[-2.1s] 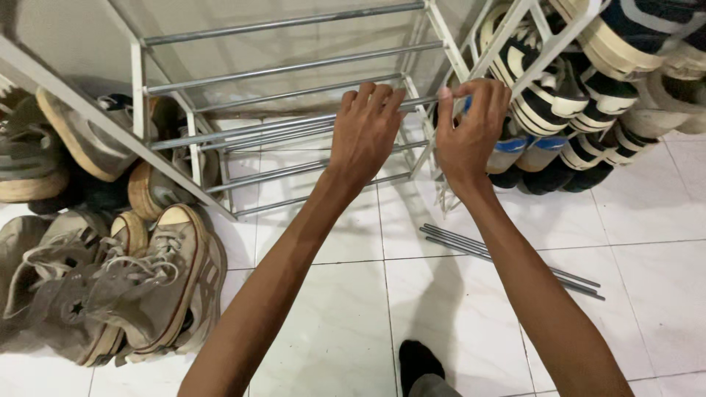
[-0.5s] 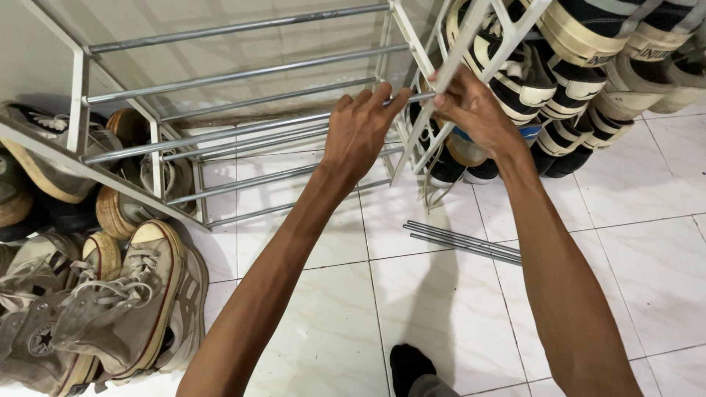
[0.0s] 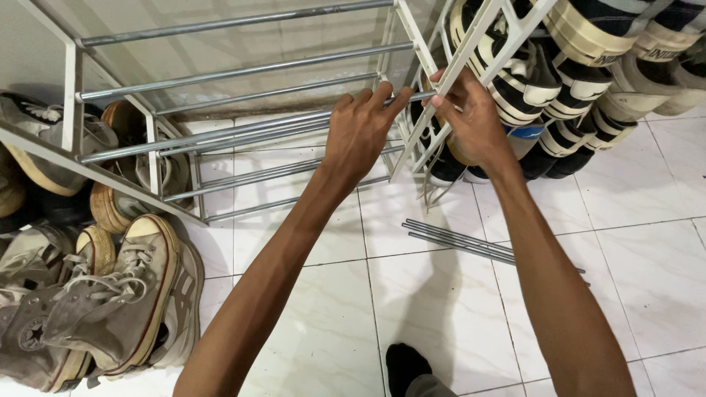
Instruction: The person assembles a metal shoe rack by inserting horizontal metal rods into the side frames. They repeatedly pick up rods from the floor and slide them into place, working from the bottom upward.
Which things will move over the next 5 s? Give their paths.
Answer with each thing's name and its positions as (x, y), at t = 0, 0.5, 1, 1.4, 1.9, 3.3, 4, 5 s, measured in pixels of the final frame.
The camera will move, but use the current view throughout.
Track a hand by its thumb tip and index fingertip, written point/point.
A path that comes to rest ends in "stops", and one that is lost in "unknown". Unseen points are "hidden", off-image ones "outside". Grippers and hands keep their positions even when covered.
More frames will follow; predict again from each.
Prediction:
silver metal rod: (263, 126) (261, 129) (266, 124) (264, 125) (263, 131) hidden hidden (217, 142)
silver metal rod: (495, 245) (495, 245) (495, 245) (495, 245) (495, 245) (508, 251) (500, 236) (357, 162)
left hand: (380, 114)/(404, 89) (381, 115)/(406, 88) (395, 106)/(391, 92) (390, 108)/(389, 96) (394, 105)/(389, 108) (442, 236)/(441, 237) (433, 226)/(435, 222) (269, 151)/(273, 145)
right hand: (432, 102)/(434, 82) (426, 99)/(436, 69) (421, 105)/(451, 90) (416, 110)/(442, 86) (411, 109)/(437, 89) (486, 255)/(484, 249) (481, 236)/(483, 233) (341, 156)/(349, 153)

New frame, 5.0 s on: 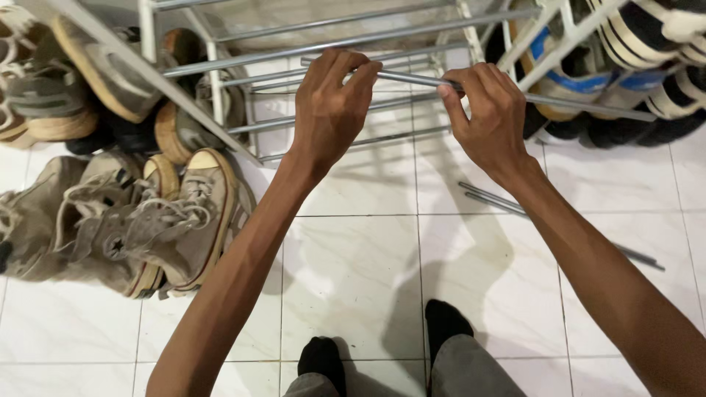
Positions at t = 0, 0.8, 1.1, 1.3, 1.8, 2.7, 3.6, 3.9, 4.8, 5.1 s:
silver metal rod: (474, 88) (379, 14) (392, 45) (408, 68) (369, 56) outside outside outside outside outside
left hand: (367, 74)/(374, 67) (257, 55)/(255, 39) (256, 70)/(253, 58) (256, 92)/(253, 81) (250, 73)/(234, 54) outside outside outside outside outside
right hand: (440, 87)/(449, 84) (358, 39)/(352, 22) (349, 68)/(358, 50) (345, 88)/(353, 67) (301, 77)/(321, 58) outside outside outside outside outside

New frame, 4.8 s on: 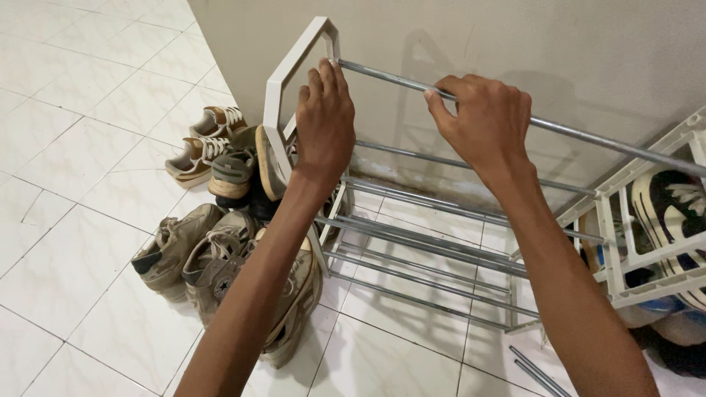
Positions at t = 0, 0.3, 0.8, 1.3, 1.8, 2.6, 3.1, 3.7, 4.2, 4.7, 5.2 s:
silver metal rod: (521, 117) (524, 110) (522, 90) (527, 100) (516, 101) (523, 104) (522, 107) (522, 105) (523, 108) (525, 109) (506, 110)
right hand: (429, 95)/(440, 91) (428, 92)/(438, 86) (423, 82)/(425, 73) (424, 82)/(423, 76) (423, 81)/(425, 87) (413, 86)/(419, 78) (414, 85)/(420, 86) (401, 85)/(410, 78) (401, 83)/(407, 83) (399, 79)/(408, 88) (420, 91)/(423, 89)

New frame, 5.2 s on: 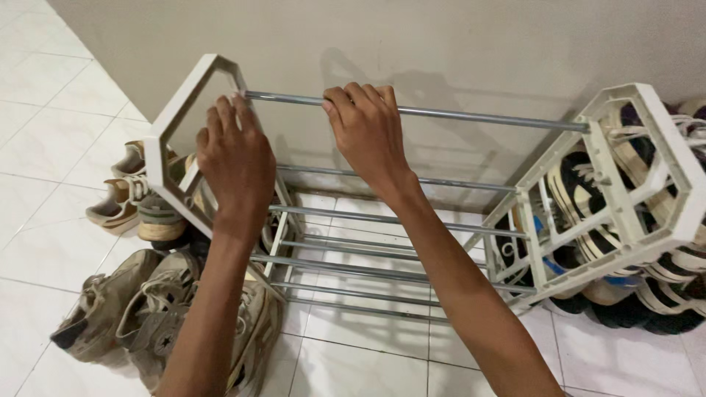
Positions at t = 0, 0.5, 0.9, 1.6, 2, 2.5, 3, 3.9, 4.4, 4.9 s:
silver metal rod: (415, 111) (416, 114) (417, 115) (424, 104) (413, 106) (412, 101) (408, 101) (399, 98) (400, 102) (407, 100)
left hand: (244, 130)/(233, 96) (373, 131)/(387, 103) (433, 132)/(447, 114) (519, 119)/(519, 112) (544, 122)/(589, 113) (537, 119)/(585, 104) (534, 114)/(580, 99) (567, 110)/(558, 105) (577, 102)/(557, 108) (567, 118)/(562, 104)
right hand: (326, 105)/(330, 102) (407, 115)/(414, 109) (453, 121)/(461, 114) (536, 128)/(558, 110) (592, 161)/(629, 118) (589, 162)/(629, 116) (592, 169)/(618, 124) (584, 158)/(625, 109) (575, 165)/(594, 139) (571, 165)/(589, 149)

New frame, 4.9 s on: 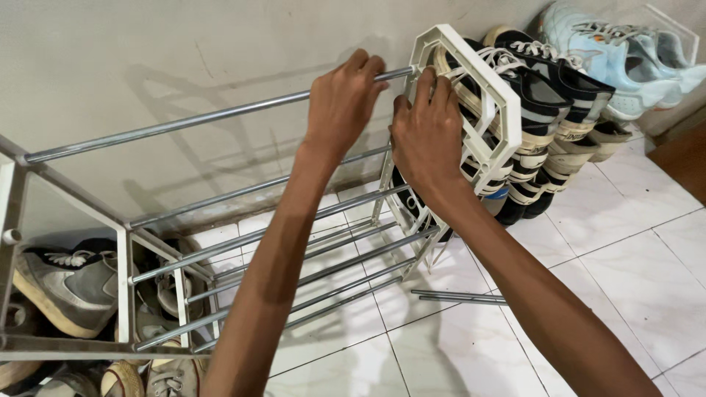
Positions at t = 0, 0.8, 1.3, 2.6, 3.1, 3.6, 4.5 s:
left hand: (388, 83)/(379, 72) (392, 75)/(376, 78) (378, 83)/(368, 80) (372, 83)/(367, 81) (400, 116)/(408, 100) (452, 193)/(451, 186) (416, 222)/(438, 202)
right hand: (408, 123)/(415, 104) (391, 133)/(409, 104) (388, 136)/(410, 107) (387, 135)/(409, 103) (410, 149)/(418, 116) (453, 215)/(459, 203) (448, 236)/(455, 207)

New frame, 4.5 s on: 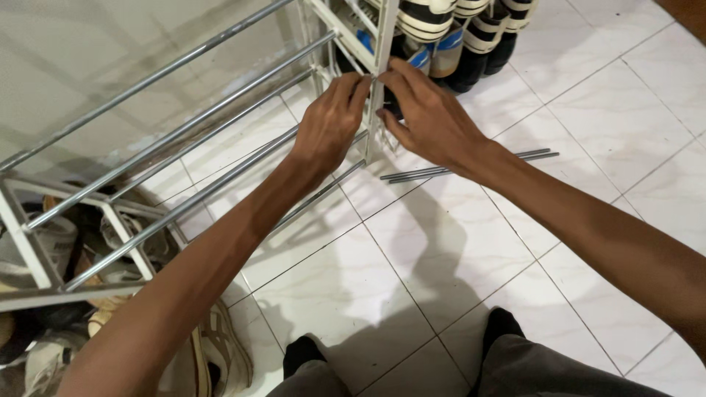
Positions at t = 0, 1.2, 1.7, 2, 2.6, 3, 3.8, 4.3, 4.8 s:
silver metal rod: (466, 164) (466, 164) (466, 164) (466, 164) (474, 179) (475, 176) (469, 175) (397, 125) (300, 78)
left hand: (349, 110)/(366, 77) (355, 73)/(364, 50) (412, 134)/(417, 126) (428, 162)/(427, 157) (413, 190)/(416, 185) (411, 191)/(416, 180) (404, 190)/(406, 183) (356, 126)/(346, 113) (235, 71)/(218, 77)
right hand: (382, 115)/(381, 75) (365, 103)/(368, 48) (438, 142)/(439, 126) (470, 157)/(470, 150) (468, 177)/(468, 175) (469, 177)/(457, 170) (444, 182)/(450, 177) (364, 127)/(369, 121) (247, 89)/(248, 74)

